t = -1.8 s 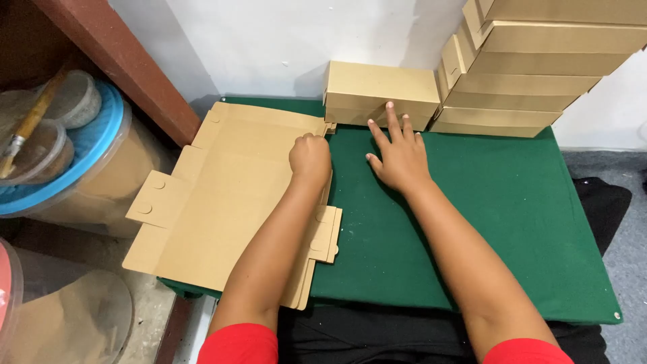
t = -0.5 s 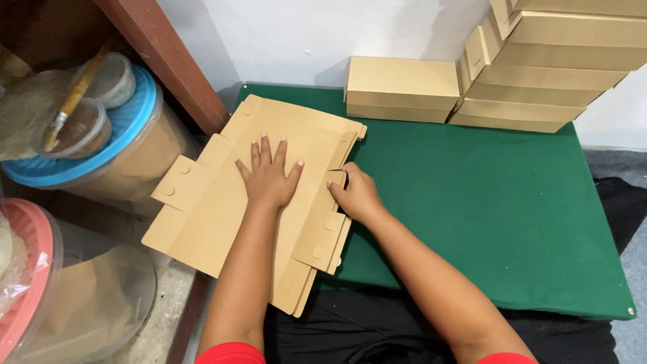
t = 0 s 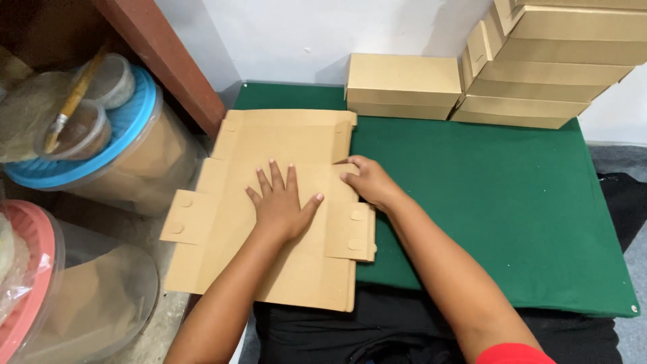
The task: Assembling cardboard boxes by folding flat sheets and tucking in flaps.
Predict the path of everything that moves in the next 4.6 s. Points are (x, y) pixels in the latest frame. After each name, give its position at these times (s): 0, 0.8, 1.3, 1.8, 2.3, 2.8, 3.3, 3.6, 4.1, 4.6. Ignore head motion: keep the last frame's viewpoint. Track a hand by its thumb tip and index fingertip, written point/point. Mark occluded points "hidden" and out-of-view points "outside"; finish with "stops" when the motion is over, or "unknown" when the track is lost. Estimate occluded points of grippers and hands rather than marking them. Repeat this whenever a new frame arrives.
flat die-cut cardboard box sheet: (271, 207) (268, 201) (268, 201) (268, 201) (268, 201) (268, 201) (266, 203) (265, 203) (313, 191) (366, 202)
left hand: (317, 196)/(291, 170) (338, 175)/(317, 147) (376, 119)/(354, 89) (366, 130)/(346, 96) (353, 171)/(332, 148) (344, 171)/(338, 153) (327, 160)/(333, 157) (317, 143)/(324, 142) (372, 134)/(371, 132) (307, 165)/(279, 137)
right hand: (341, 181)/(340, 167) (418, 126)/(420, 102) (425, 134)/(428, 104) (413, 151)/(415, 127) (364, 185)/(362, 178) (368, 184)/(363, 178) (370, 181)/(364, 176) (363, 186)/(354, 168) (403, 163)/(385, 165) (439, 186)/(431, 167)

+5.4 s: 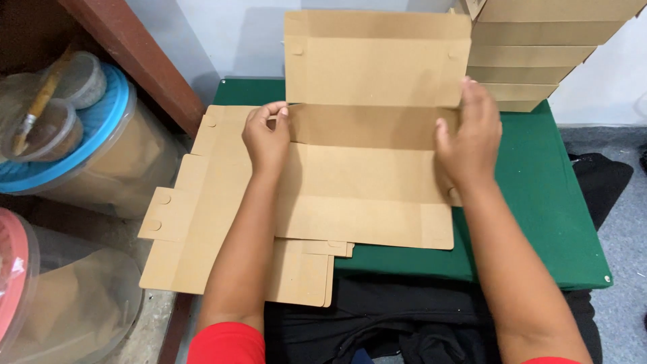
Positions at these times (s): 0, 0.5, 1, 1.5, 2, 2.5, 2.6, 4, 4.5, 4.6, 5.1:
flat die-cut cardboard box sheet: (369, 142) (358, 136) (360, 131) (354, 121) (362, 122) (368, 125) (367, 125) (377, 126) (352, 130) (343, 130) (344, 129)
left hand: (285, 114)/(287, 108) (304, 115)/(282, 88) (354, 158)/(342, 132) (352, 184)/(339, 170) (335, 166)/(333, 147) (344, 165)/(345, 145) (340, 166)/(343, 145) (321, 154)/(317, 137) stops
right hand: (439, 124)/(460, 82) (367, 194)/(368, 157) (371, 228)/(358, 169) (383, 192)/(382, 185) (384, 156)/(396, 151) (388, 158)/(392, 138) (357, 160)/(361, 138) (419, 155)/(428, 135) (360, 166)/(373, 145) (339, 164)/(346, 143) (403, 156)/(408, 135)

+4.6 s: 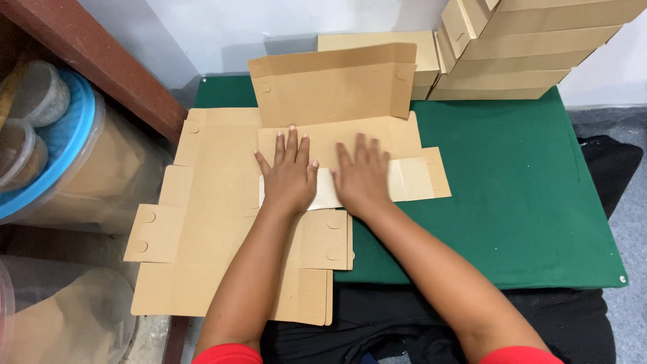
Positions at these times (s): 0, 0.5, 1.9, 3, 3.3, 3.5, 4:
right hand: (334, 168)/(341, 144) (403, 155)/(408, 131) (417, 173)/(424, 144) (324, 177)/(324, 151) (394, 166)/(393, 144) (384, 169)/(390, 141) (363, 174)/(360, 148)

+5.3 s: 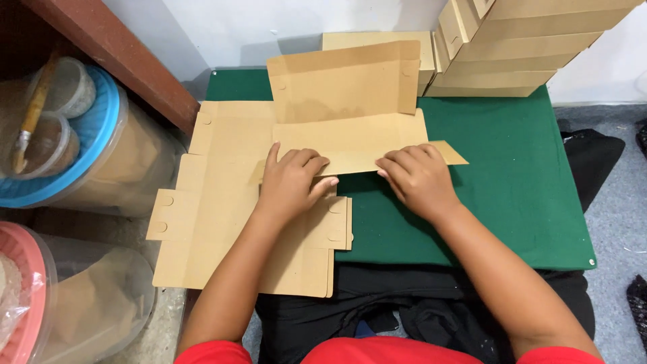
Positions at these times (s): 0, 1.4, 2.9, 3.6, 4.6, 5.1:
flat die-cut cardboard box sheet: (349, 116) (372, 150) (375, 148) (374, 149) (375, 150) (367, 147)
left hand: (331, 184)/(325, 164) (350, 153)/(353, 134) (329, 155)/(333, 136) (326, 156)/(331, 138) (417, 188)/(400, 157) (331, 172)/(319, 145)
right hand: (378, 171)/(380, 163) (379, 156)/(380, 135) (405, 154)/(407, 133) (438, 153)/(442, 128) (424, 161)/(436, 139) (406, 185)/(408, 152)

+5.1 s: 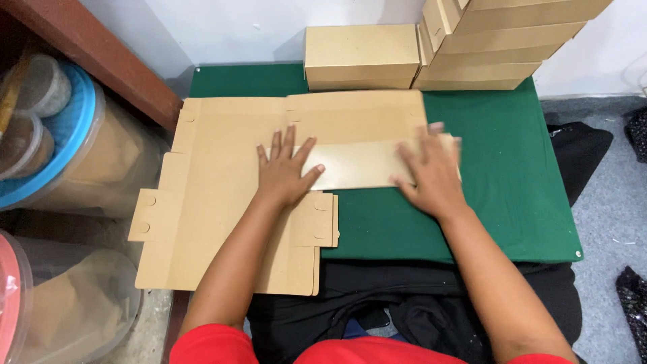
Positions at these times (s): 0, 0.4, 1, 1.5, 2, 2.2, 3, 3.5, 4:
flat die-cut cardboard box sheet: (359, 142) (364, 139) (365, 159) (364, 158) (365, 155) (365, 156) (366, 150) stops
left hand: (323, 166)/(311, 140) (321, 146)/(314, 135) (346, 164)/(345, 143) (375, 170)/(377, 146) (342, 167)/(332, 146) (391, 185)/(374, 160) (337, 164)/(320, 141) (323, 157)/(302, 137) (320, 155)/(312, 134)
right hand: (397, 180)/(399, 147) (390, 175)/(391, 161) (384, 174)/(391, 147) (380, 172)/(387, 147) (414, 168)/(433, 145) (397, 172)/(412, 148) (341, 172)/(350, 144) (419, 158)/(439, 137) (412, 159)/(428, 135)

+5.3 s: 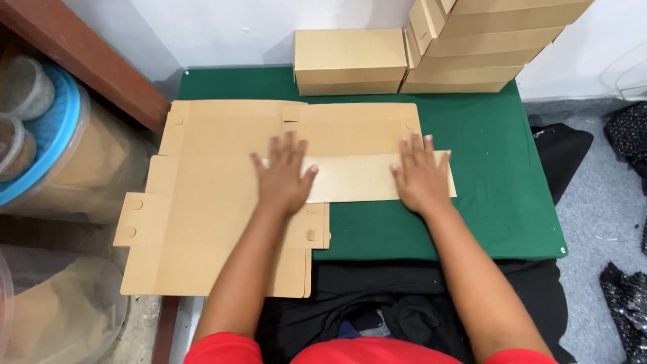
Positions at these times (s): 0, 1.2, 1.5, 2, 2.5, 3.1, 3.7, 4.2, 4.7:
flat die-cut cardboard box sheet: (352, 154) (344, 147) (341, 150) (321, 167) (325, 180) (328, 137) (332, 128) (323, 128) (321, 136)
left hand: (315, 168)/(303, 143) (288, 191)/(286, 185) (264, 193)/(266, 199) (228, 160)/(229, 160) (269, 200)/(247, 174) (258, 115)/(257, 86) (321, 125)/(319, 108) (307, 177)/(303, 168) (308, 190)/(304, 188)
right hand: (394, 166)/(405, 141) (372, 136)/(368, 102) (376, 125)/(377, 93) (382, 127)/(378, 124) (398, 141)/(395, 139) (391, 196)/(385, 199) (348, 214)/(343, 214) (370, 189)/(372, 184) (362, 185)/(370, 189)

